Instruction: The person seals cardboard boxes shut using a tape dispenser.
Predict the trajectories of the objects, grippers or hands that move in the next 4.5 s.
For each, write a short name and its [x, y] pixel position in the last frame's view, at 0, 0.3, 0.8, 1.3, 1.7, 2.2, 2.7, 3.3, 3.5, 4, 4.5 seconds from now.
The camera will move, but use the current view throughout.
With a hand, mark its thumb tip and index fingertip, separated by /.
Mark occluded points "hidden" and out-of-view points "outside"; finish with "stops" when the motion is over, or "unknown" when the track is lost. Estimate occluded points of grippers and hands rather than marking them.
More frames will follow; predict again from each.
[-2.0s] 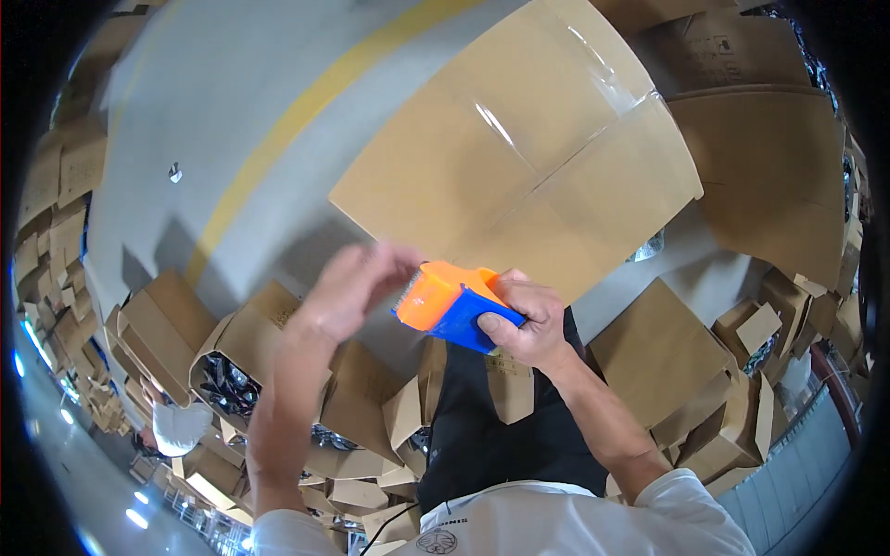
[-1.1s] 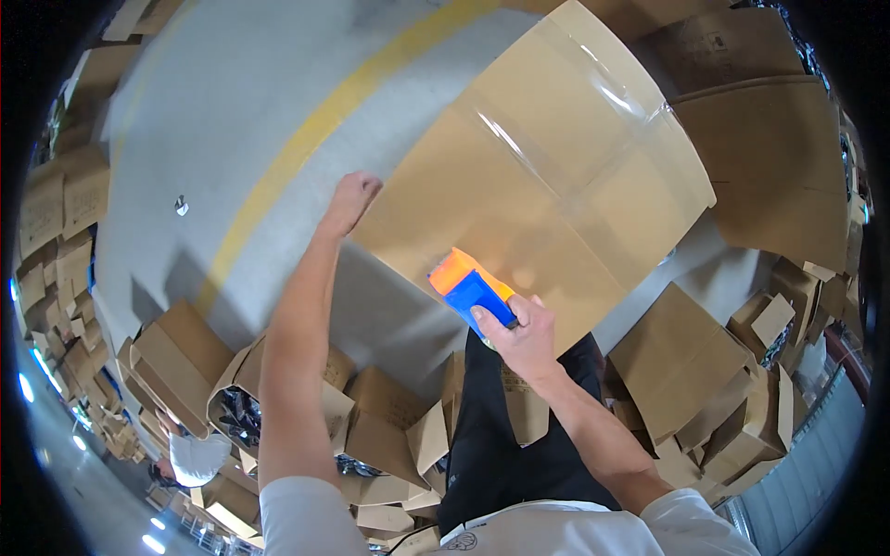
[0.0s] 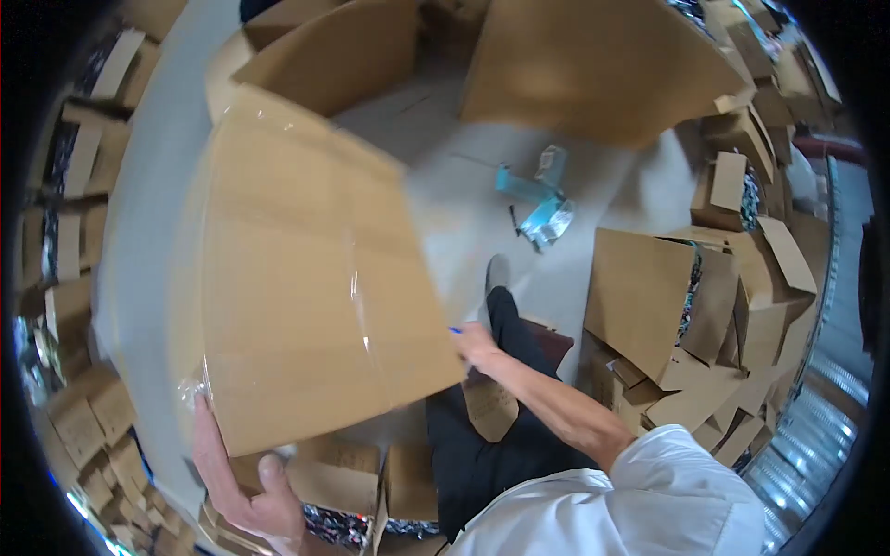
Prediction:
orange and blue tape dispenser: [456, 331] [504, 292] [640, 364] [560, 418] [567, 417] [614, 372] [686, 276] [625, 102] [548, 177] [405, 507] outside
taped cardboard box: [313, 271] [216, 304] [231, 259] stops
stack of flattened cardboard boxes: [591, 67] [591, 67] [591, 67] [604, 57] [636, 84] [649, 115] [598, 134] [519, 255] [503, 329] [440, 497] outside
left hand: [263, 424]/[220, 389] [338, 220]/[325, 181] [564, 125]/[555, 103] outside [598, 41]/[593, 24] [606, 85]/[599, 70] [541, 156]/[536, 146] [511, 357]/[503, 346] [523, 445]/[510, 441] outside outside
right hand: [444, 329]/[453, 340] [514, 294]/[517, 307] [641, 359]/[634, 378] [565, 418]/[555, 433] [571, 415]/[555, 426] [616, 376]/[612, 382] [687, 304]/[681, 297] [653, 187]/[626, 130] [604, 206]/[576, 189] [473, 513]/[469, 515] outside

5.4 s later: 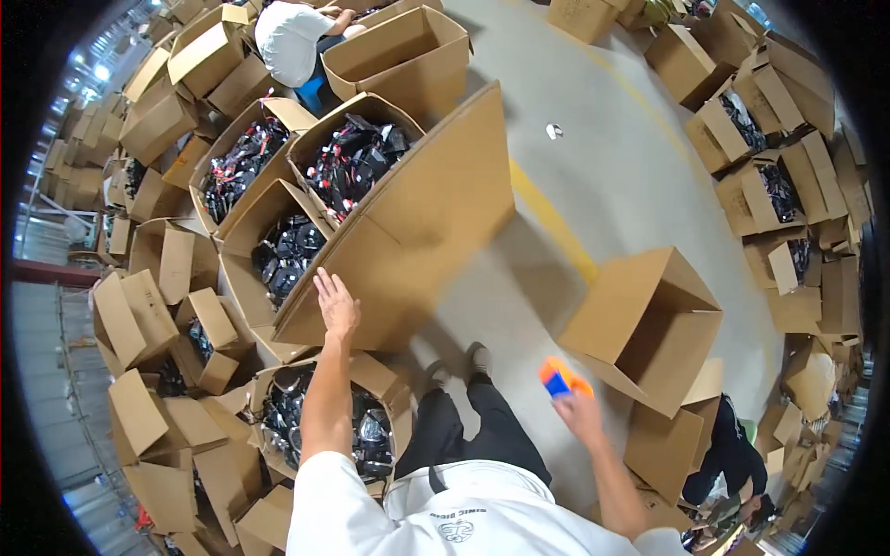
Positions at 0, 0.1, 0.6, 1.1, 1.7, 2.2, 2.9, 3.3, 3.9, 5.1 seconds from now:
orange and blue tape dispenser: [560, 379] [571, 436] [564, 429] [579, 430] [785, 488] [570, 517] outside [663, 511] [610, 514] [536, 500]
stack of flattened cardboard boxes: [410, 229] [401, 230] [442, 240] [436, 266] stops
brown cardboard box: hidden hidden hidden [465, 263] outside outside outside [629, 472] [595, 448] [516, 452]
left hand: [352, 296]/[329, 269] [353, 292]/[327, 264] [400, 299]/[393, 303] [401, 370]/[394, 365] outside outside outside [605, 416]/[605, 415] [544, 406]/[554, 401] [459, 383]/[443, 369]
right hand: [555, 405]/[559, 405] [568, 452]/[571, 453] [558, 447]/[559, 443] [567, 454]/[568, 448] [688, 546]/[738, 506] [562, 543]/[563, 538] outside [638, 526]/[643, 528] [585, 532]/[595, 527] [505, 536]/[524, 511]

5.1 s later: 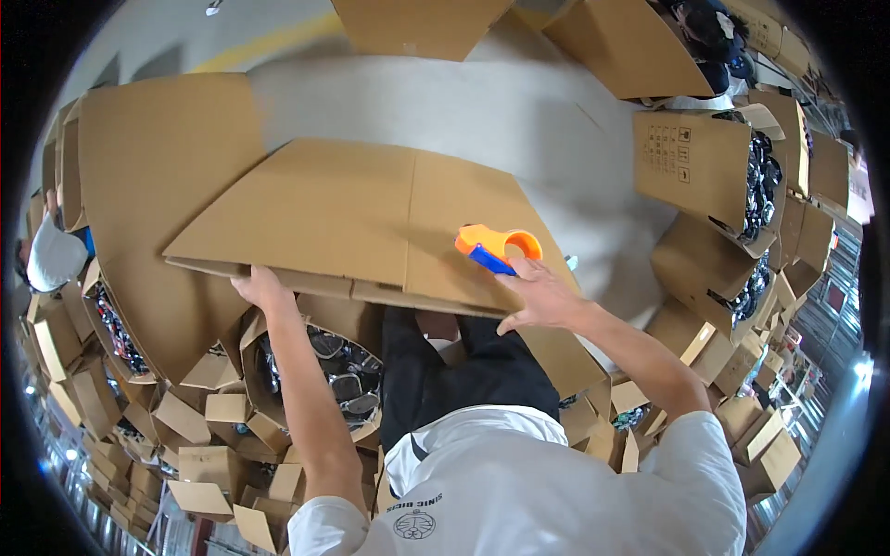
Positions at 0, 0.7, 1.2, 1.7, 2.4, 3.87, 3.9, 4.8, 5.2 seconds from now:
orange and blue tape dispenser: [496, 249] [597, 194] [530, 145] [476, 178] [547, 200] [415, 205] [416, 205] [394, 168] [405, 170]
brown cardboard box: [382, 229] [371, 231] [418, 191] [419, 222] [401, 190] [404, 182] [404, 182] [401, 202] [415, 202]
left hand: [250, 247]/[238, 253] [246, 241]/[231, 214] [364, 215]/[338, 185] [380, 253]/[372, 219] [396, 237]/[382, 221] [396, 166]/[404, 175] [397, 166]/[401, 173] [312, 251]/[303, 248] [342, 257]/[334, 251]
right hand: [507, 330]/[501, 275] [582, 227]/[591, 232] [516, 168]/[524, 170] [489, 206]/[480, 190] [540, 226]/[541, 209] [434, 205]/[434, 214] [431, 208]/[434, 216] [398, 175]/[418, 197] [409, 176]/[420, 190]

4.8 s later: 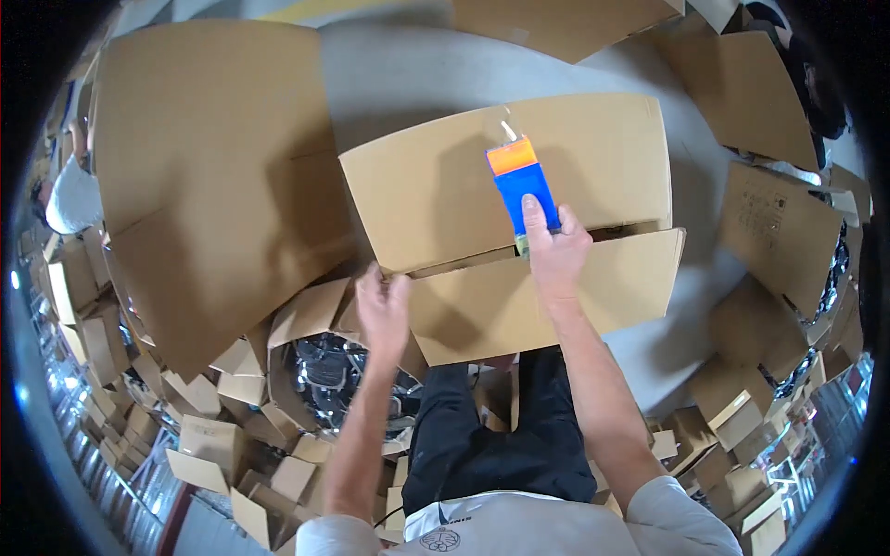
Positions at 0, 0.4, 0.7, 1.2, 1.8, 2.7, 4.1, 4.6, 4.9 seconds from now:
orange and blue tape dispenser: [523, 188] [536, 194] [541, 196] [542, 210] [530, 379] [533, 268] hidden [662, 308] [649, 273]
brown cardboard box: [515, 229] [532, 234] [536, 234] [533, 226] [546, 236] [516, 229] [525, 220] [517, 218] [517, 218]
left hand: [387, 268]/[374, 260] [423, 279]/[412, 269] [419, 269]/[412, 267] [392, 269]/[398, 266] [398, 267]/[393, 253] [436, 278]/[438, 272] [384, 231]/[389, 236] [649, 264]/[658, 271] [625, 124]/[614, 133]
right hand: [529, 201]/[546, 233] [543, 205]/[547, 223] [548, 205]/[549, 226] [540, 255]/[541, 268] [523, 363]/[530, 374] [545, 257]/[556, 241] [666, 220]/[677, 219] [696, 316]/[682, 326] [656, 295]/[654, 309]

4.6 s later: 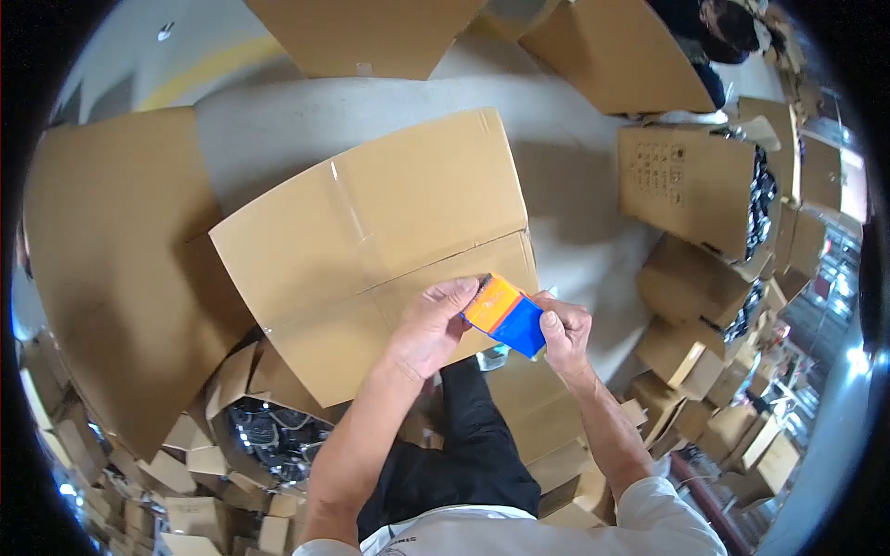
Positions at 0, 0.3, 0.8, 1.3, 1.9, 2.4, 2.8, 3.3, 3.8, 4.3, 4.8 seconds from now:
orange and blue tape dispenser: [506, 316] [487, 282] [478, 259] [508, 355] [373, 392] [297, 328] [385, 440] [428, 396] [481, 339] [537, 273] [553, 263]
brown cardboard box: [382, 250] [382, 250] [382, 250] [406, 272] [379, 272] [389, 262] [390, 270] [415, 297] hidden hidden hidden
left hand: [464, 280]/[487, 281] [417, 146]/[414, 157] [413, 95]/[388, 104] [459, 121]/[423, 127] [334, 351]/[346, 353] [268, 186]/[260, 195] [278, 200]/[263, 222] [301, 419]/[272, 316] unknown
right hand: [543, 315]/[542, 325] [498, 304]/[509, 315] [472, 276]/[487, 295] [510, 363]/[516, 367] [386, 404]/[411, 403] [308, 346]/[326, 354] [389, 449]/[398, 442] [475, 414]/[467, 413] [468, 253]/[431, 255] [521, 253]/[510, 268] [546, 266]/[563, 271]

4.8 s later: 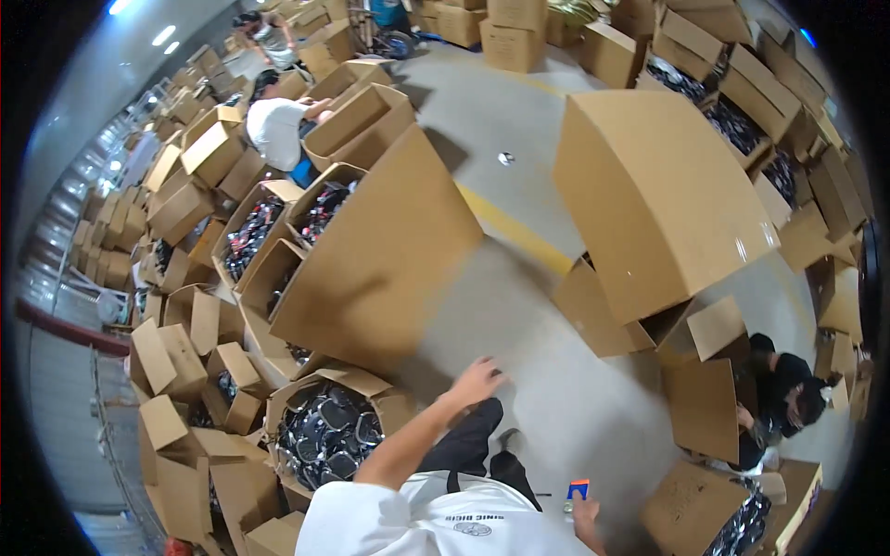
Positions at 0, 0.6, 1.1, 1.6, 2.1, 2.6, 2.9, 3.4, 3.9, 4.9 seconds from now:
orange and blue tape dispenser: [577, 495] [565, 520] [556, 525] [530, 529] [517, 521] [667, 510] [675, 475] [525, 507] [560, 506] [600, 485]
brown cardboard box: hidden hidden hidden [379, 248] [413, 255] [478, 393] [506, 476] [501, 463] [495, 461] [521, 433]
left hand: [503, 376]/[500, 366] [333, 270]/[319, 262] [339, 264]/[328, 259] [358, 274]/[349, 265] [371, 280]/[371, 279] [312, 391]/[309, 371] [470, 453]/[466, 445] [489, 435]/[496, 420] [465, 410]/[468, 400] [497, 405]/[504, 381]
right hand: [574, 493]/[578, 504] [565, 516]/[579, 521] [549, 525]/[558, 540] [527, 531]/[534, 544] [538, 520]/[534, 519] [661, 537]/[650, 537] [623, 530]/[642, 515] [486, 533]/[505, 520] [524, 529]/[540, 518] [578, 483]/[577, 487]

